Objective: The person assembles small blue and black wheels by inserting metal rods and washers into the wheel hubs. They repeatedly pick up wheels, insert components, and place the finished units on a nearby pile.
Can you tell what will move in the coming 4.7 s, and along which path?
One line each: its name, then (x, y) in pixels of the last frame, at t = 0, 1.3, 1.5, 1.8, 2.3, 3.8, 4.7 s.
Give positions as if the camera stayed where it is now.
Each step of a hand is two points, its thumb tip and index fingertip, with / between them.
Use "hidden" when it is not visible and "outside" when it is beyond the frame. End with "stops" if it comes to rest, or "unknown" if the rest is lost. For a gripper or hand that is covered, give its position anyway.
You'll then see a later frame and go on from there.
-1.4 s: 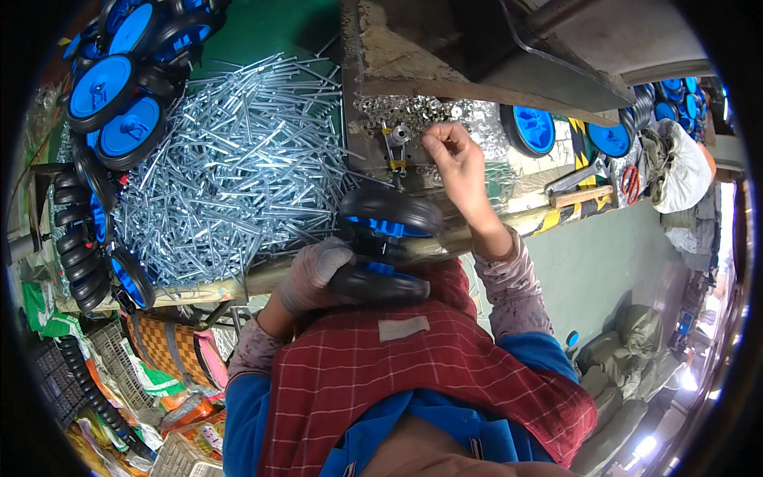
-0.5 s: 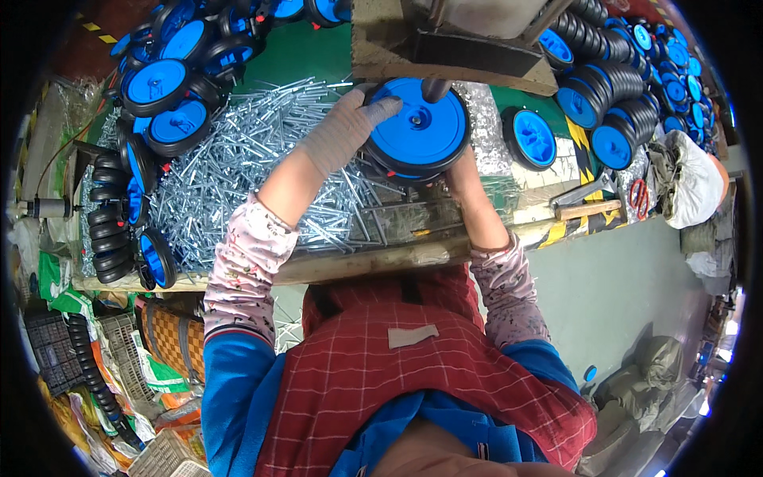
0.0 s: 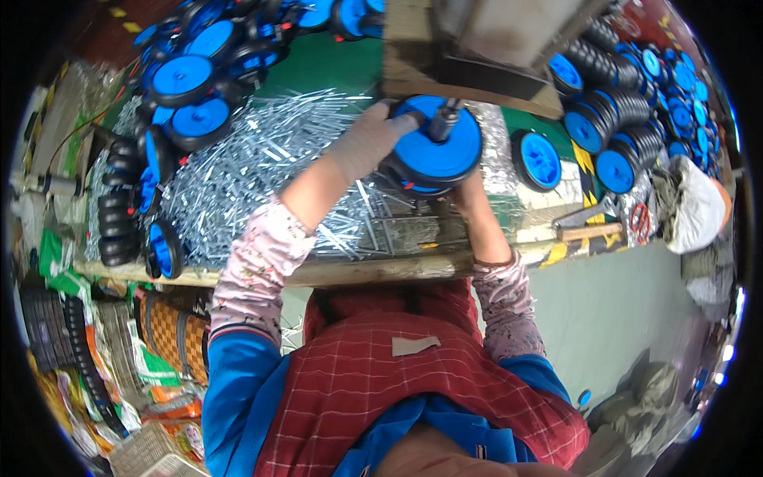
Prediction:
blue wheel with axle and bracket: (181, 78) (408, 286) (426, 295) (417, 287) (390, 291) (431, 142) hidden
blue wheel with black tire: (538, 160) (506, 182) (457, 220) (448, 219) (410, 227) (422, 185) hidden
left hand: (415, 125)/(411, 115) (381, 296)/(381, 265) (414, 318)/(416, 273) (406, 307)/(404, 266) (378, 298)/(367, 270) (419, 125)/(413, 120) (245, 119)/(227, 89)
right hand: (452, 156)/(442, 155) (533, 188)/(534, 187) (482, 214)/(488, 206) (461, 238)/(476, 215) (462, 200)/(466, 193) (451, 158)/(439, 156) (619, 78)/(636, 70)

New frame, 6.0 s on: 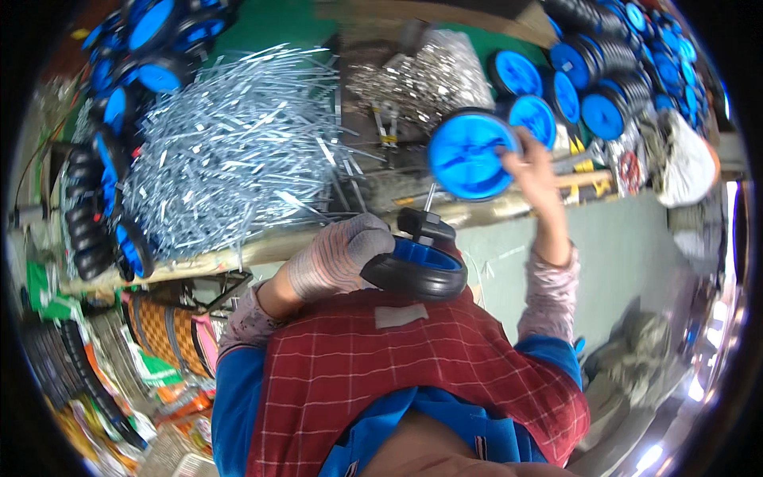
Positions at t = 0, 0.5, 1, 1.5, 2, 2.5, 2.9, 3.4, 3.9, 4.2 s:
blue wheel with axle and bracket: (415, 265) (395, 263) (369, 250) (373, 250) (376, 238) (378, 222) (398, 84) (419, 97) hidden hidden
blue wheel with black tire: (473, 155) (413, 192) (384, 186) (386, 189) (389, 180) (393, 166) (390, 133) (414, 139) hidden hidden
blue wheel with axle and bracket: (156, 78) (156, 78) (156, 78) (156, 78) (156, 78) (156, 78) (156, 78) (156, 78) (170, 70) (195, 57)
left hand: (384, 279)/(391, 244) (374, 277)/(374, 239) (358, 260)/(341, 226) (358, 265)/(345, 231) (361, 261)/(347, 225) (367, 244)/(345, 196) (377, 66)/(367, 70) (382, 82)/(376, 58) (150, 72)/(165, 49) (174, 83)/(177, 50)
right hand: (500, 154)/(501, 136) (434, 214)/(440, 174) (419, 112)/(418, 104) (406, 107)/(403, 107) (413, 104)/(404, 100) (422, 117)/(411, 106) (423, 103)/(409, 104) (432, 120)/(422, 113) (638, 109)/(635, 94) (550, 138)/(555, 141)

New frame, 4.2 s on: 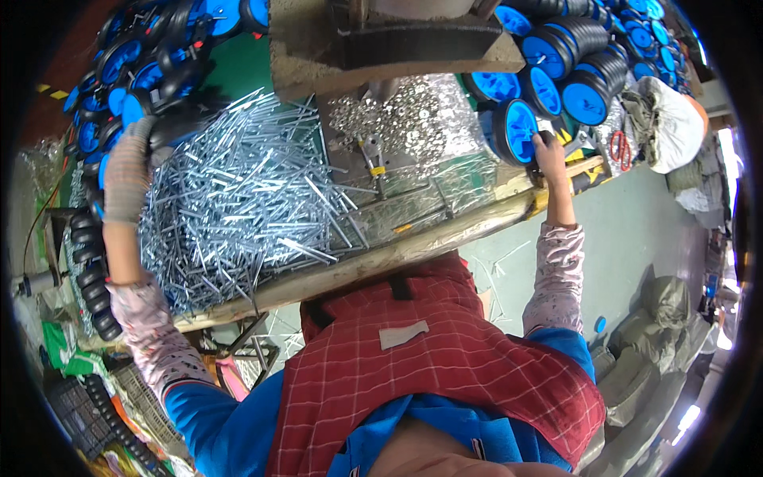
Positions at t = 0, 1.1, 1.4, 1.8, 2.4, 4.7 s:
blue wheel with axle and bracket: (170, 126) (382, 284) (378, 271) (374, 280) (378, 281) hidden
blue wheel with black tire: (516, 131) (386, 190) (373, 199) (378, 217) (378, 216) hidden
left hand: (156, 154)/(152, 121) (377, 302)/(369, 271) (369, 299)/(348, 259) (360, 290)/(345, 263) (366, 297)/(345, 263) (204, 88)/(188, 77)
right hand: (531, 132)/(537, 133) (416, 184)/(425, 167) (405, 199)/(415, 175) (406, 150)/(404, 144) (397, 132)/(396, 131) (605, 46)/(601, 38)

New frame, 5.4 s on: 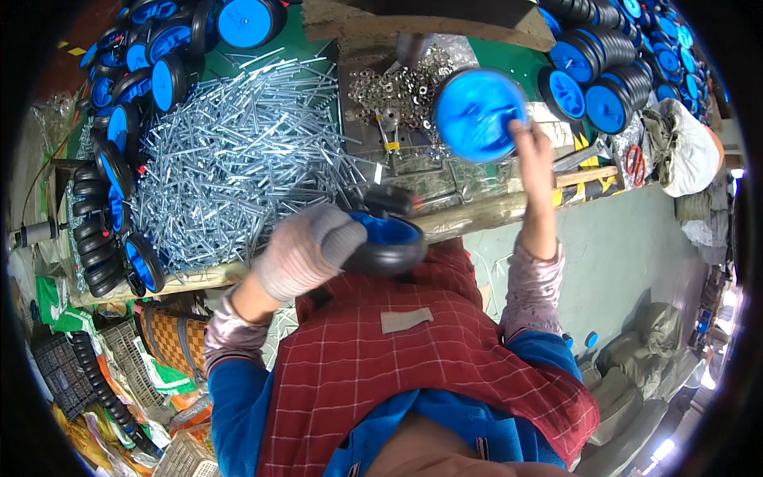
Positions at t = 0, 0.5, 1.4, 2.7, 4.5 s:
blue wheel with axle and bracket: (379, 238) (395, 246) (379, 252) (382, 201) hidden
blue wheel with black tire: (480, 114) (407, 171) (381, 178) hidden hidden
blue wheel with axle and bracket: (249, 21) (249, 21) (249, 21) (249, 21) (377, 246)
blue wheel with black tire: (563, 93) (563, 93) (563, 93) (563, 93) (391, 184)
left hand: (345, 246)/(364, 229) (392, 276)/(375, 226) (365, 266)/(354, 227) (374, 169)/(394, 137) (369, 264)/(366, 233)
right hand: (514, 120)/(510, 121) (432, 182)/(443, 159) (410, 116)/(407, 112) (418, 159)/(407, 141) (432, 172)/(427, 158)

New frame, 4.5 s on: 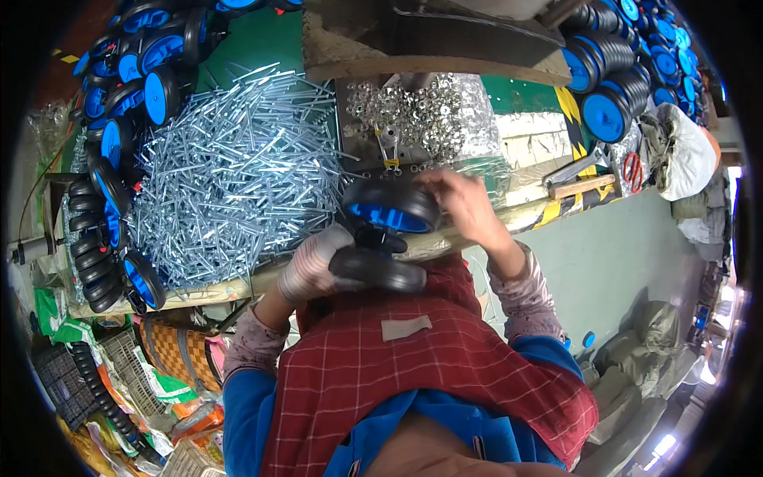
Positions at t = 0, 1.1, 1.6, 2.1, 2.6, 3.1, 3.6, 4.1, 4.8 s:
blue wheel with axle and bracket: (378, 266) (376, 267) (380, 162) (395, 104) (379, 248) (383, 267) (367, 249) (373, 265) hidden
blue wheel with black tire: (391, 206) (391, 210) (391, 184) (391, 160) (419, 171) (430, 175) (406, 184) (422, 205) hidden
left hand: (370, 283)/(366, 253) (365, 283)/(353, 242) (364, 163)/(351, 135) (352, 136)/(376, 82) (359, 250)/(358, 208) (373, 249)/(364, 207) (348, 247)/(338, 194) (296, 215)/(330, 174) (222, 139)/(246, 69)
right hand: (432, 190)/(426, 175) (412, 138)/(403, 132) (423, 141)/(421, 129) (419, 119)/(409, 115) (438, 191)/(465, 158) (475, 236)/(379, 188) (423, 221)/(386, 194) (454, 240)/(399, 187) unknown

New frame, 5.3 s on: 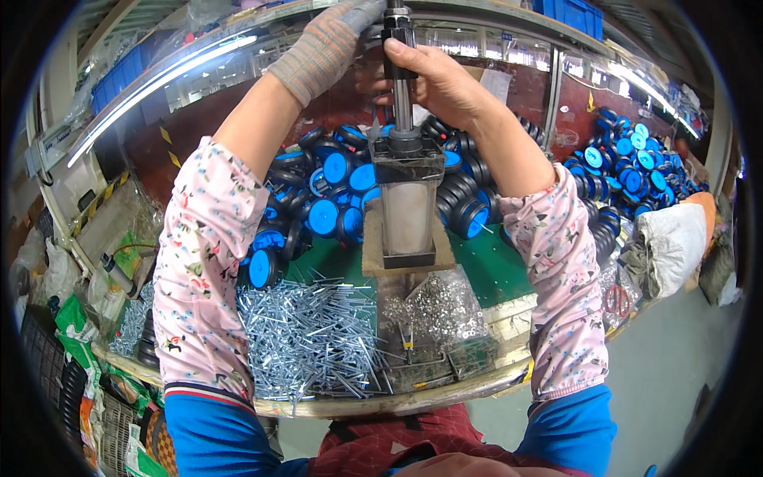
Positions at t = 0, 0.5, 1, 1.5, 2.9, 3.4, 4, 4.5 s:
left hand: (381, 1)/(407, 8) outside/(416, 9) outside/(415, 8) (396, 15)/(407, 4) (429, 53)/(421, 64) unknown
right hand: (389, 42)/(366, 57) (371, 45)/(372, 58) (368, 49)/(372, 65) (372, 51)/(375, 76) outside/(412, 16) unknown

